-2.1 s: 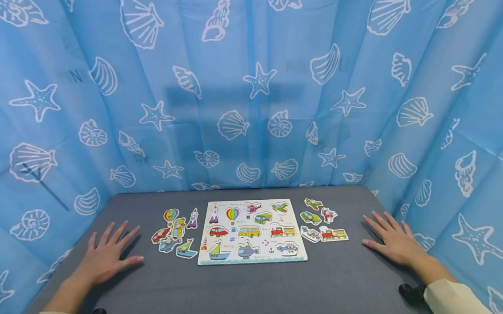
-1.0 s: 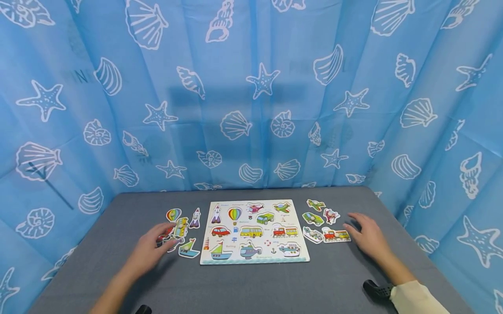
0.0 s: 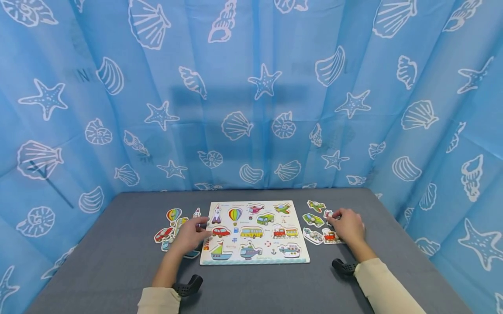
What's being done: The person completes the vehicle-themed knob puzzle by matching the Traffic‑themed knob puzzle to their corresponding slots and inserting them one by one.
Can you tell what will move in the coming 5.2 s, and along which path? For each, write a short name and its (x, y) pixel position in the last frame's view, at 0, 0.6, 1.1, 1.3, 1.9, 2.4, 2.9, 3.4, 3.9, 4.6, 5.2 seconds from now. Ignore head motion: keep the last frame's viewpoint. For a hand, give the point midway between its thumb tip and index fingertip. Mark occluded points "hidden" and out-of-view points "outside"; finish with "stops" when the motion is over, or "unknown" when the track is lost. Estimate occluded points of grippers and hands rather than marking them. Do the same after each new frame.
pink helicopter puzzle piece: (329, 215) (328, 215) (328, 211) (325, 206) (308, 195) (290, 199) (277, 205) (267, 206) (259, 208) (255, 209) (253, 208)
right hand: (336, 219) (335, 217) (335, 214) (332, 208) (315, 198) (299, 201) (286, 204) (276, 206) (267, 207) (260, 207) (258, 209)

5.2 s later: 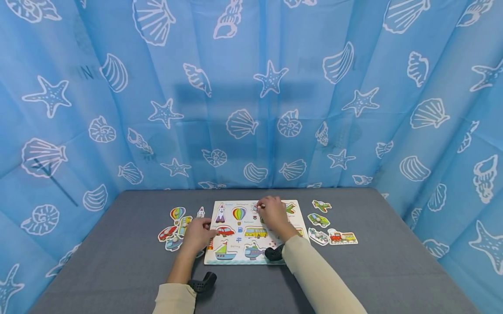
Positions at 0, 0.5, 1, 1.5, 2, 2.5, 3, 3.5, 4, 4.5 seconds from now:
green airplane puzzle piece: (321, 206) (321, 206) (321, 206) (321, 206) (321, 206) (320, 205) (320, 205) (320, 206) (319, 205) (311, 203)
right hand: (262, 208) (263, 206) (275, 214) (292, 213) (312, 205) (324, 203) (325, 205) (326, 206) (326, 206) (317, 202)

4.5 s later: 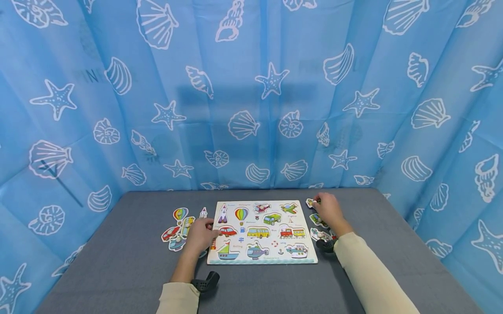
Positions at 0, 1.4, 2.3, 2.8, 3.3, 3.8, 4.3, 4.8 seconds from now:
green airplane puzzle piece: (312, 203) (289, 208) stops
right hand: (319, 203) (297, 207) (294, 206) (292, 207) (290, 203) (302, 206) (317, 215) (323, 221)

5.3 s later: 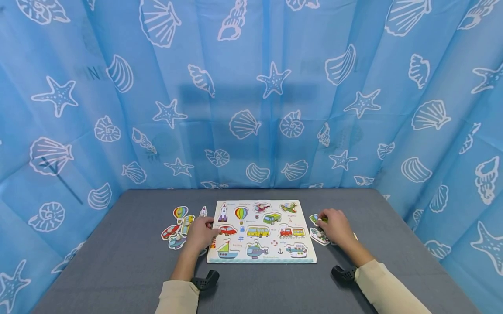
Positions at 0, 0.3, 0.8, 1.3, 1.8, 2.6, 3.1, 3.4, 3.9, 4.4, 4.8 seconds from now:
green truck puzzle piece: (317, 219) (315, 218) (304, 214) (293, 212) (284, 214) (273, 217) stops
right hand: (324, 222) (322, 221) (312, 213) (301, 211) (289, 212) (279, 215) (275, 217) (275, 218) (274, 219) (276, 217) (291, 220)

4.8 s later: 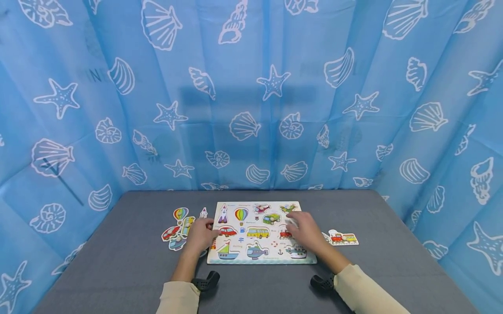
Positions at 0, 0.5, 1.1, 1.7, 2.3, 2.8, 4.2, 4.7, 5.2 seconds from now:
white and blue ship puzzle piece: (325, 236) (321, 236) (317, 235) (317, 235) (312, 236) (304, 244) (294, 251) stops
right hand: (291, 221) (310, 228) (323, 237) (323, 238) (319, 236) (311, 243) (299, 252) (298, 252) (302, 245)

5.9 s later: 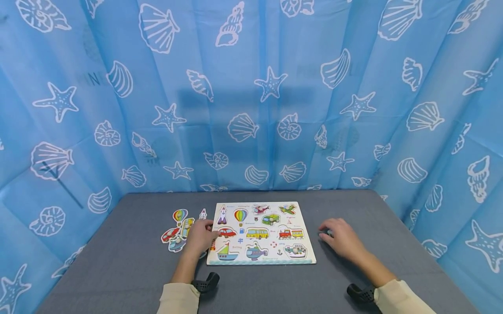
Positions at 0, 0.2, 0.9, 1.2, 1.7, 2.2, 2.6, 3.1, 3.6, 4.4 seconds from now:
red train puzzle piece: hidden hidden (339, 237) (339, 237) (335, 234) (322, 230) (312, 229) (301, 231) (289, 233) (288, 233)
right hand: (325, 234) (331, 234) (343, 238) (344, 239) (339, 236) (327, 231) (317, 230) (304, 232) (295, 234) (292, 233)

